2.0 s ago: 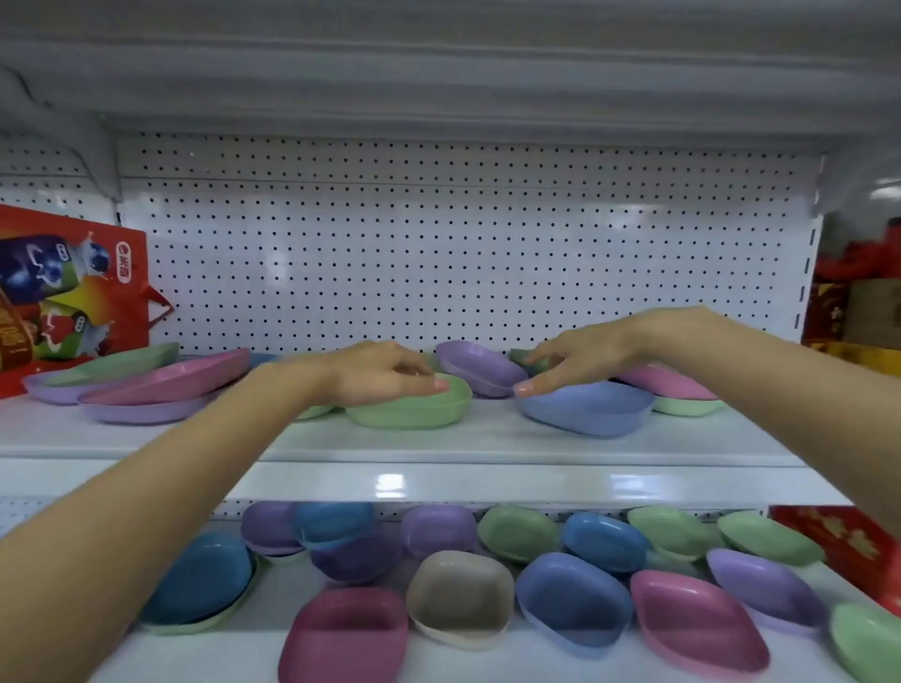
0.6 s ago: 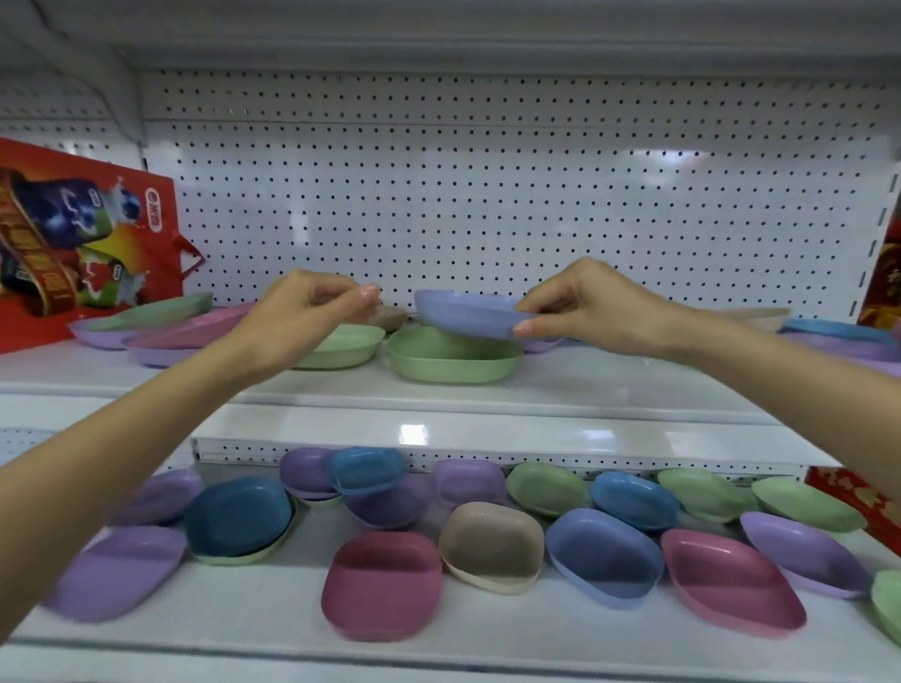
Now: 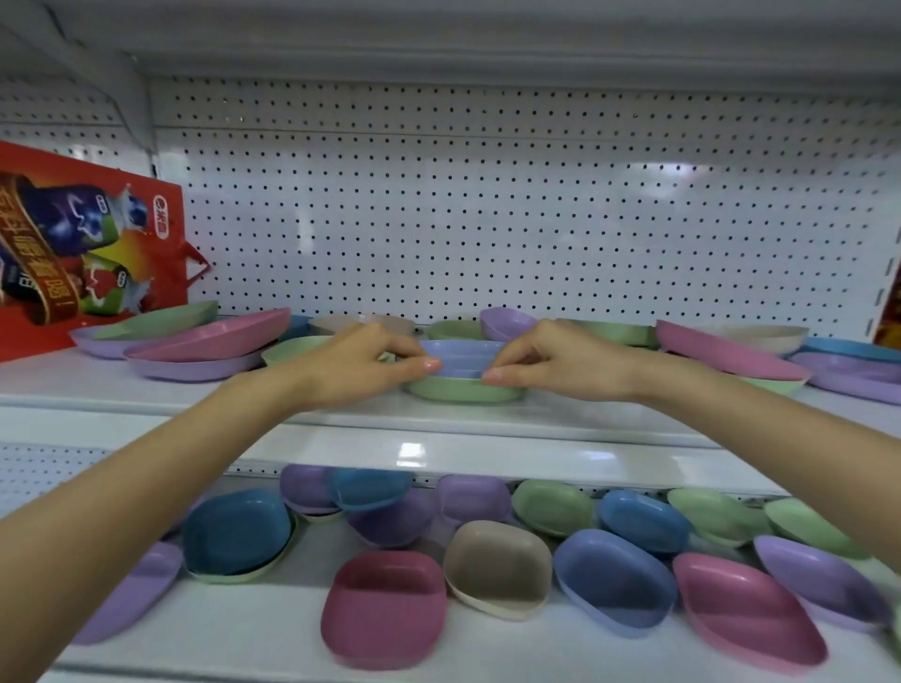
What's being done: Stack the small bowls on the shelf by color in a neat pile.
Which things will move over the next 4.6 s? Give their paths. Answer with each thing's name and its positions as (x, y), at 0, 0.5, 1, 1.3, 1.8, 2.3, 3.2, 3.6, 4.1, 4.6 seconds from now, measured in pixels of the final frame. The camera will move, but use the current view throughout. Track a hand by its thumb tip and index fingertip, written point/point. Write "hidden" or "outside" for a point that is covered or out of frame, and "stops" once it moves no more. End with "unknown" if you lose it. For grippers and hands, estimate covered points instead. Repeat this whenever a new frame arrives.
light green dish: (463, 389) (463, 388) (463, 383) (456, 382) (453, 386) (453, 386) (442, 384) (425, 381) stops
periwinkle blue dish: (460, 358) (461, 356) (459, 355) (453, 354) (456, 358) (456, 358) (463, 353) (446, 345) (431, 343) (431, 343)
light green dish: (296, 351) (296, 351) (345, 357) (337, 359) (385, 286) (554, 322) (586, 383) (593, 386) stops
lilac dish: (508, 324) (508, 324) (508, 324) (508, 324) (508, 324) (508, 324) (508, 324) (537, 333) (527, 331) (563, 309)
left hand: (438, 361)/(434, 377) (442, 377)/(427, 393) (340, 350)/(312, 377) (324, 370)/(312, 387) (383, 269)/(379, 288) (549, 311)/(535, 331) (482, 366)/(415, 394) (479, 357)/(448, 366) (447, 347)/(442, 353) (450, 345)/(434, 371)
right hand: (480, 378)/(510, 394) (481, 387)/(520, 397) (484, 386)/(528, 383) (475, 383)/(516, 387) (477, 331)/(468, 322) (581, 322)/(581, 320) (643, 404)/(635, 406) (524, 317)/(533, 329) (505, 339)/(514, 339) (568, 304)/(570, 306)

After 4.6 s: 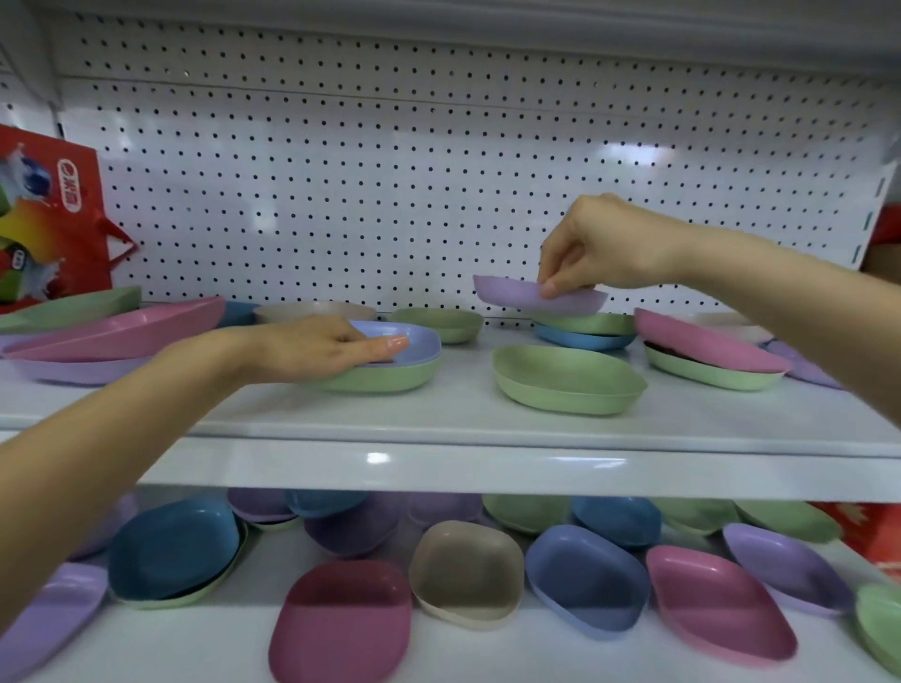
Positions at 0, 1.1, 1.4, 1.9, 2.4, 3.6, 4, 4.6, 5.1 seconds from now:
light green dish: (569, 380) (515, 384) (518, 381) (531, 381) stops
lilac dish: (539, 297) (521, 352) (538, 352) (534, 361) stops
pink dish: (708, 342) (708, 342) (708, 342) (708, 312) (420, 313) (379, 348) (432, 349) stops
light green dish: (711, 373) (711, 373) (711, 373) (711, 373) (711, 373) (711, 373) (728, 366) (719, 348) (537, 352)
left hand: (407, 342)/(394, 367) (516, 378)/(452, 377) (549, 370)/(495, 384) (559, 346)/(500, 366) (328, 251)/(330, 281) (404, 324)/(383, 355) (558, 382)/(493, 390) (563, 369)/(511, 376) (431, 317)/(401, 348)
right hand: (544, 291)/(547, 294) (555, 380)/(547, 377) (707, 321)/(692, 307) (710, 311)/(702, 321) (399, 300)/(409, 317) (503, 285)/(492, 285) (687, 358)/(688, 366) (712, 331)/(710, 341) (558, 344)/(576, 366)

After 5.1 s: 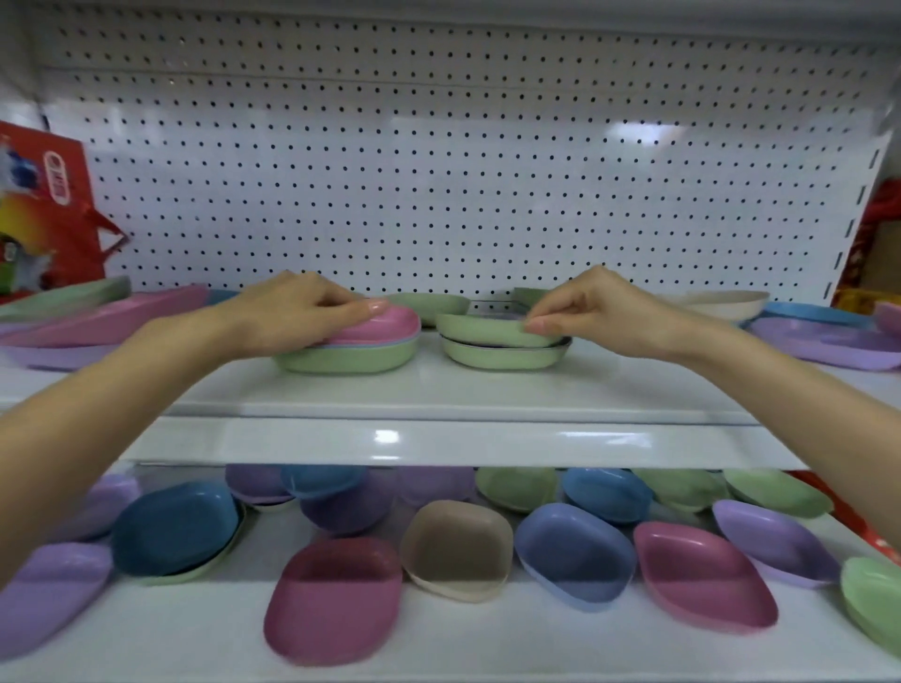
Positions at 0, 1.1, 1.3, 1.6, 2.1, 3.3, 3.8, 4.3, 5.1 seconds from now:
light green dish: (531, 297) (531, 297) (531, 297) (562, 291) (563, 263) (302, 311) (300, 311) (367, 313) (367, 313)
left hand: (392, 297)/(371, 330) (514, 300)/(470, 331) (543, 323)/(521, 335) (543, 337)/(515, 355) (507, 234)/(502, 249) (314, 293)/(334, 291) (320, 302)/(328, 318) (468, 308)/(452, 332) (528, 323)/(503, 340)
right hand: (524, 322)/(543, 344) (544, 271)/(533, 292) (589, 286)/(583, 284) (583, 311)/(601, 313) (571, 267)/(572, 277) (355, 323)/(347, 316) (347, 327)/(370, 344) (580, 294)/(580, 304) (603, 334)/(604, 332)

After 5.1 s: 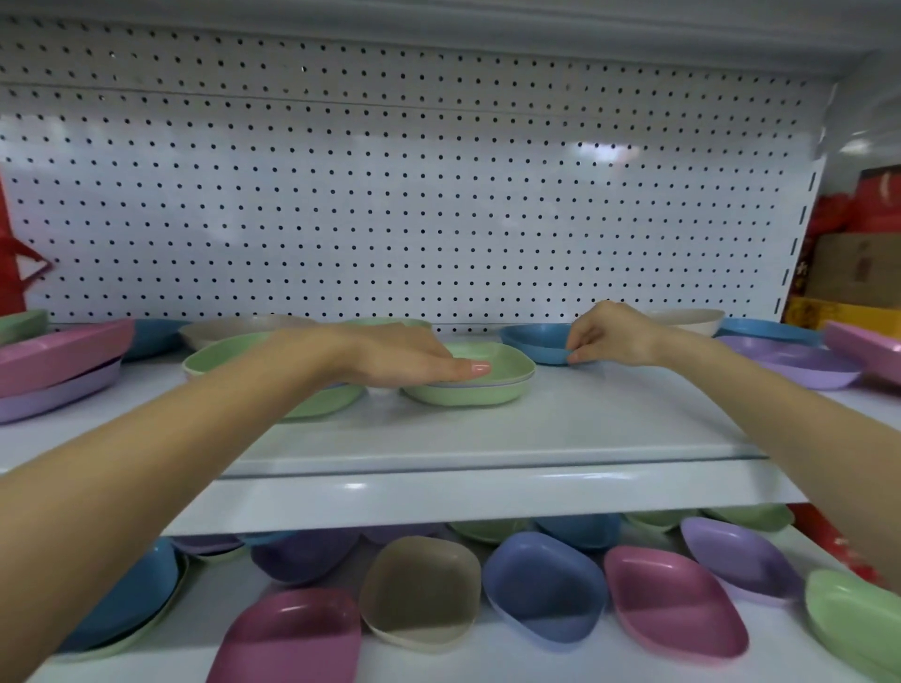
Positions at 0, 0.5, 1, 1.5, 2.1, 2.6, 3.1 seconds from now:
blue dish: (546, 344) (484, 330) (455, 362) (462, 360) (460, 370) stops
beige dish: (687, 321) (687, 321) (687, 321) (687, 321) (687, 321) (718, 316) (729, 321)
lilac dish: (791, 362) (791, 362) (791, 362) (791, 362) (791, 362) (871, 341) (856, 346)
left hand: (488, 359)/(466, 373) (428, 238)/(432, 249) (444, 295)/(441, 334) (472, 373)/(420, 396) (582, 335)/(548, 333) (683, 324)/(659, 314) (699, 331)/(677, 333)
right hand: (570, 360)/(571, 359) (499, 331)/(491, 336) (480, 354)/(486, 377) (481, 371)/(534, 380) (663, 323)/(671, 351) (766, 360)/(743, 350) (787, 375)/(784, 386)

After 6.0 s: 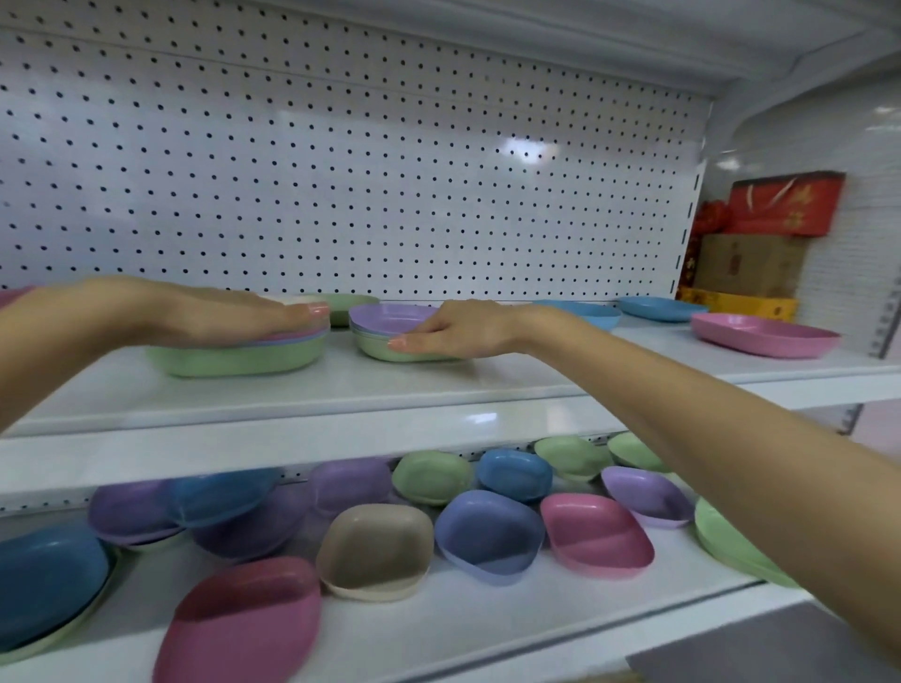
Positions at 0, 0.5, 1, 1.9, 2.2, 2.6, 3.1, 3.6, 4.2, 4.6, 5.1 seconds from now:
blue dish: (579, 315) (579, 315) (579, 315) (580, 323) (576, 299) (430, 227) (207, 200) (196, 201) (168, 197) (210, 217) (402, 275)
pink dish: (763, 335) (763, 335) (763, 335) (738, 340) (709, 303) (563, 262) (305, 291) (282, 291) (215, 316) (234, 358) (234, 358)
right hand: (389, 340)/(401, 353) (483, 286)/(491, 302) (677, 314)/(686, 324) (715, 322)/(748, 332) (744, 297)/(731, 296) (600, 268)/(597, 277) (334, 300)/(336, 308) (310, 284)/(304, 291) (254, 307)/(247, 324) (295, 258)/(290, 268) (449, 260)/(448, 257)

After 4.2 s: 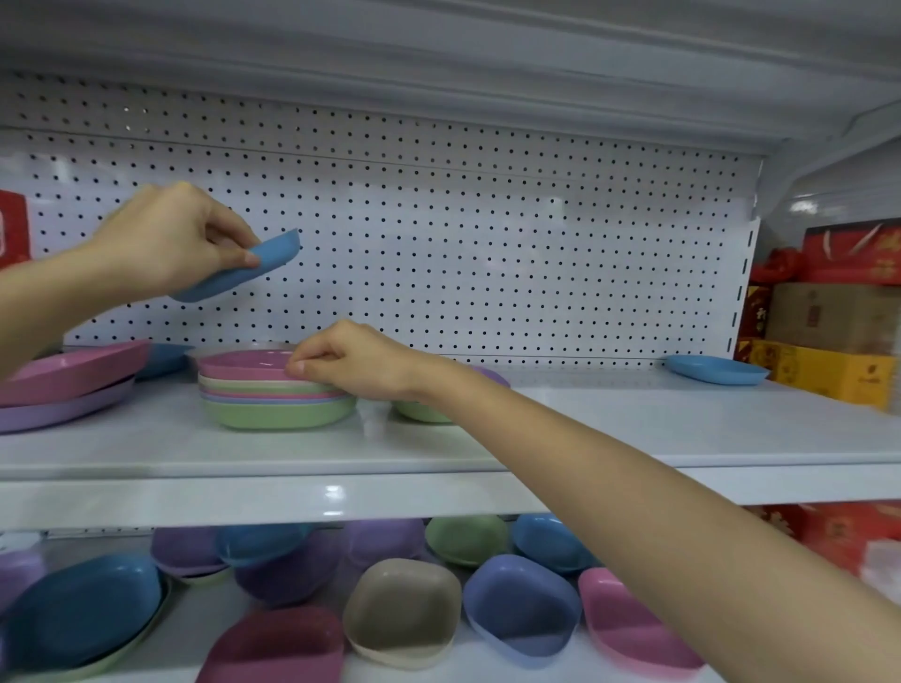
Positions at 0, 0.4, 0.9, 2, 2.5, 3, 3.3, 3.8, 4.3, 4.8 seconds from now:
blue dish: (238, 268) (269, 283) (433, 334) (448, 378) stops
pink dish: (268, 366) (282, 403) stops
blue dish: (715, 370) (715, 370) (715, 370) (715, 370) (708, 365) (702, 359) (690, 360) (587, 347) (561, 357) (558, 357)
left hand: (256, 255)/(260, 250) (290, 272)/(293, 265) (455, 330)/(461, 329) (462, 392)/(411, 399) (510, 342)/(475, 354) (500, 313)/(454, 338) (487, 296)/(436, 342) (429, 296)/(401, 342) (374, 353)/(365, 357) (367, 359)/(370, 359)
right hand: (296, 365)/(290, 378) (334, 322)/(330, 331) (473, 323)/(474, 319) (471, 388)/(497, 404) (606, 357)/(600, 359) (691, 346)/(703, 355) (663, 369)/(666, 381) (551, 366)/(548, 370) (572, 387)/(567, 387) (560, 378)/(561, 385)

